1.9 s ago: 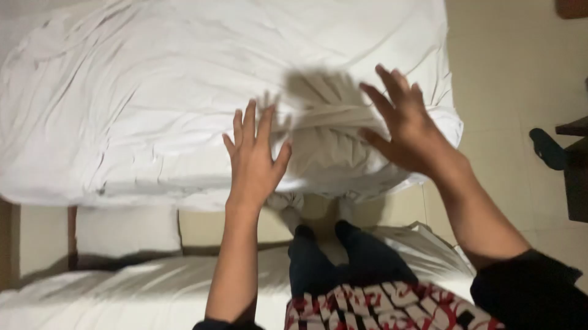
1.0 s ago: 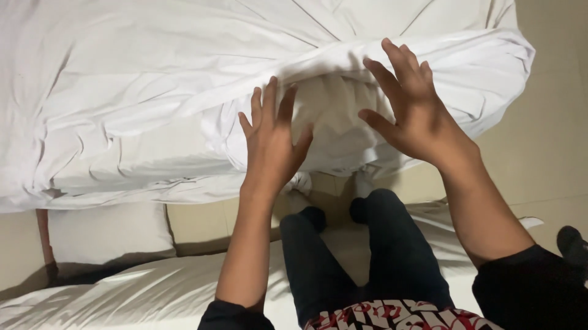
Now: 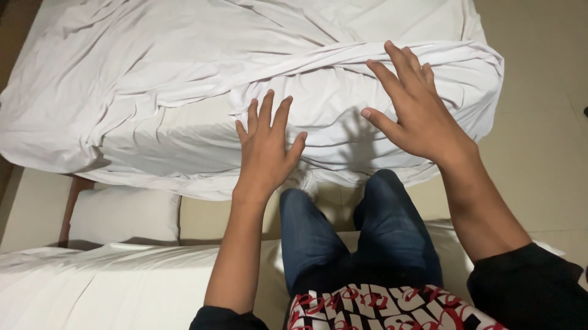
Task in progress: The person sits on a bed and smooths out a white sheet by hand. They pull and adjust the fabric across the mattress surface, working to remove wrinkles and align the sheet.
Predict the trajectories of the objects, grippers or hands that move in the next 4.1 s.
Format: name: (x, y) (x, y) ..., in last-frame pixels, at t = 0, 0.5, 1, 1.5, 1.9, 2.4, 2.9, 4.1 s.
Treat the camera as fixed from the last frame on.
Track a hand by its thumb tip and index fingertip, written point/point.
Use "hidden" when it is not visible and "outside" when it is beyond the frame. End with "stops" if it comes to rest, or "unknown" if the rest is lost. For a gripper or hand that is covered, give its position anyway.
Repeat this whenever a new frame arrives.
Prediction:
wrinkled white bed sheet: (221, 55) (221, 55) (221, 55) (221, 55) (242, 75) (235, 78) (247, 79) (277, 70)
left hand: (304, 136)/(289, 98) (304, 134)/(289, 97) (300, 107)/(286, 76) (304, 91)/(295, 68) (288, 81)/(287, 66) (289, 96)/(288, 96) (305, 114)/(304, 111) (366, 103)/(363, 72)
right hand: (363, 114)/(372, 63) (372, 117)/(382, 69) (354, 84)/(359, 44) (333, 82)/(340, 51) (330, 72)/(334, 43) (333, 78)/(330, 73) (349, 105)/(347, 100) (380, 96)/(394, 74)

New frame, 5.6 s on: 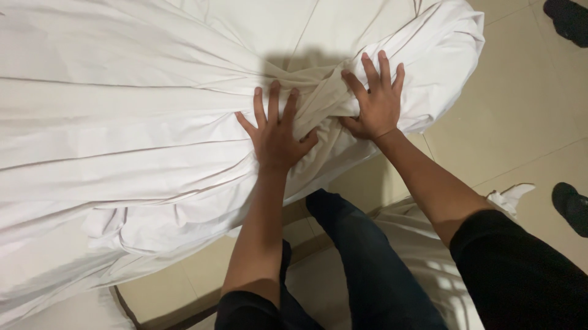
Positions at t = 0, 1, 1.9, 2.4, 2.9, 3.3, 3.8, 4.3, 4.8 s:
wrinkled white bed sheet: (147, 124) (145, 123) (151, 126) (162, 114) (181, 91) (195, 86) (221, 114) (228, 143) (169, 140)
left hand: (316, 137)/(296, 91) (317, 138)/(298, 96) (320, 137)/(302, 97) (324, 133)/(306, 93) (315, 128)/(302, 85) (346, 96)/(337, 68) (366, 144)/(371, 134) (384, 189)/(380, 177) (296, 152)/(304, 132)
right hand: (339, 120)/(343, 75) (335, 121)/(347, 78) (340, 120)/(351, 77) (348, 116)/(355, 74) (350, 106)/(357, 65) (409, 57)/(404, 42) (433, 113)/(435, 98) (424, 182)/(433, 161) (366, 156)/(370, 127)

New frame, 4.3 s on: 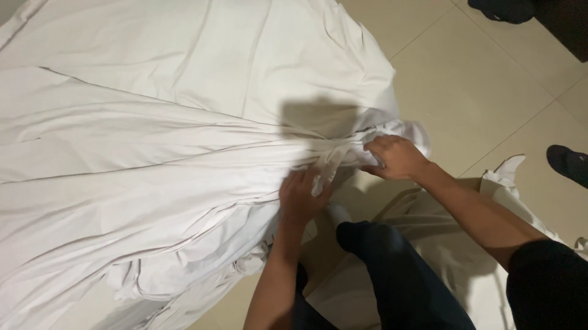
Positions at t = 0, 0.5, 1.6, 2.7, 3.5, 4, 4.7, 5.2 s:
wrinkled white bed sheet: (165, 170) (134, 178) (80, 214) (59, 232) (30, 302) (18, 230) stops
left hand: (325, 182)/(319, 173) (245, 171)/(245, 153) (205, 221)/(194, 218) (202, 247)/(200, 241) (214, 287)/(197, 273) (225, 293)/(205, 276) (183, 230)/(163, 213) (105, 215)/(81, 199)
right hand: (366, 169)/(367, 149) (301, 158)/(292, 135) (261, 202)/(253, 197) (244, 237)/(237, 228) (253, 257)/(230, 231) (265, 263)/(248, 232) (229, 197)/(211, 164) (138, 183)/(121, 145)

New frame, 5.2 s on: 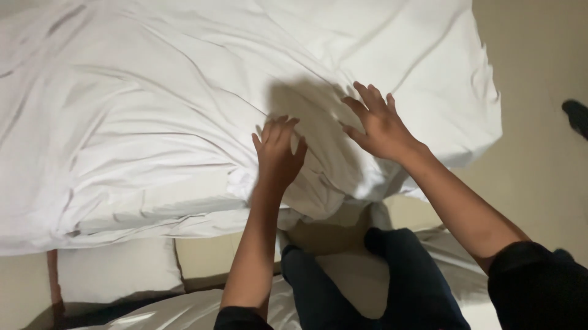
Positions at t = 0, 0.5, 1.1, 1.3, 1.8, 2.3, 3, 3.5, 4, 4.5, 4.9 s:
left hand: (301, 139)/(296, 120) (189, 134)/(175, 108) (51, 202)/(21, 166) (48, 210)/(12, 171) (113, 185)/(65, 148) (113, 183)/(70, 145) (24, 200)/outside (76, 187)/(52, 155) (151, 201)/(137, 174) (192, 247)/(178, 226) (188, 300)/(175, 277)
right hand: (347, 132)/(346, 99) (251, 110)/(243, 66) (126, 167)/(105, 111) (132, 168)/(111, 112) (199, 149)/(176, 93) (191, 153)/(167, 97) (53, 182)/(42, 132) (105, 175)/(106, 133) (179, 192)/(179, 158) (211, 245)/(212, 215) (220, 293)/(220, 263)

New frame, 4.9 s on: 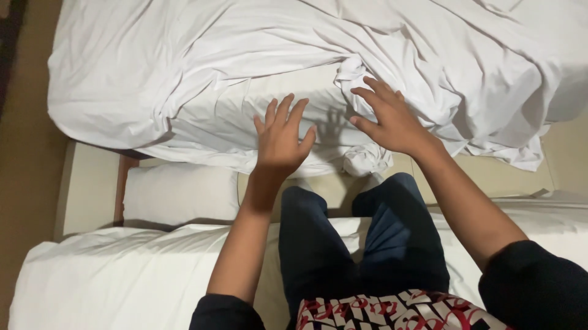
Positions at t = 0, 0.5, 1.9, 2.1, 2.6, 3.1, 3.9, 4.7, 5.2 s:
wrinkled white bed sheet: (262, 37) (262, 37) (262, 37) (262, 37) (262, 37) (262, 37) (287, 25) (281, 38) (274, 41)
left hand: (313, 131)/(305, 101) (315, 135)/(305, 106) (321, 67)/(312, 43) (320, 68)/(312, 45) (318, 67)/(311, 43) (320, 65)/(312, 43) (312, 63)/(311, 60) (310, 94)/(310, 85) (312, 113)/(309, 105)
right hand: (352, 122)/(354, 91) (364, 124)/(370, 89) (338, 71)/(351, 41) (340, 71)/(351, 41) (339, 69)/(350, 39) (339, 70)/(350, 42) (345, 70)/(350, 59) (350, 83)/(348, 74) (339, 100)/(341, 90)

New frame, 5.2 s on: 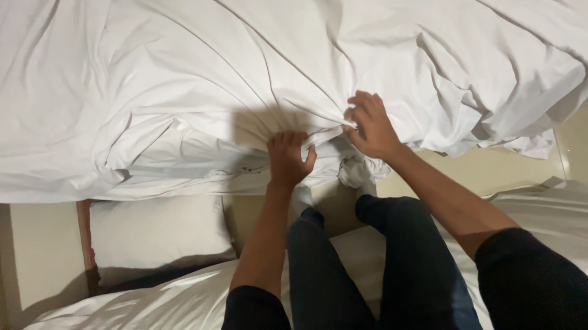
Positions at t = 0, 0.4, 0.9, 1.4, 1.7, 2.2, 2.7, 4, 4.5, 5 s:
wrinkled white bed sheet: (253, 73) (251, 73) (261, 63) (267, 67) (269, 69) (250, 65) (241, 68) (244, 79) (242, 71) (237, 77)
left hand: (312, 147)/(307, 138) (343, 142)/(326, 110) (326, 75)/(336, 63) (357, 112)/(358, 96) (342, 119)/(344, 117) (320, 153)/(325, 151) (319, 180)/(324, 175) (279, 125)/(272, 105) (270, 100)/(266, 92) (270, 106)/(266, 91)
right hand: (346, 129)/(348, 116) (343, 143)/(345, 122) (386, 93)/(391, 73) (391, 100)/(395, 84) (376, 126)/(381, 123) (367, 174)/(369, 164) (365, 196)/(366, 184) (325, 131)/(323, 116) (348, 101)/(342, 88) (317, 113)/(328, 80)

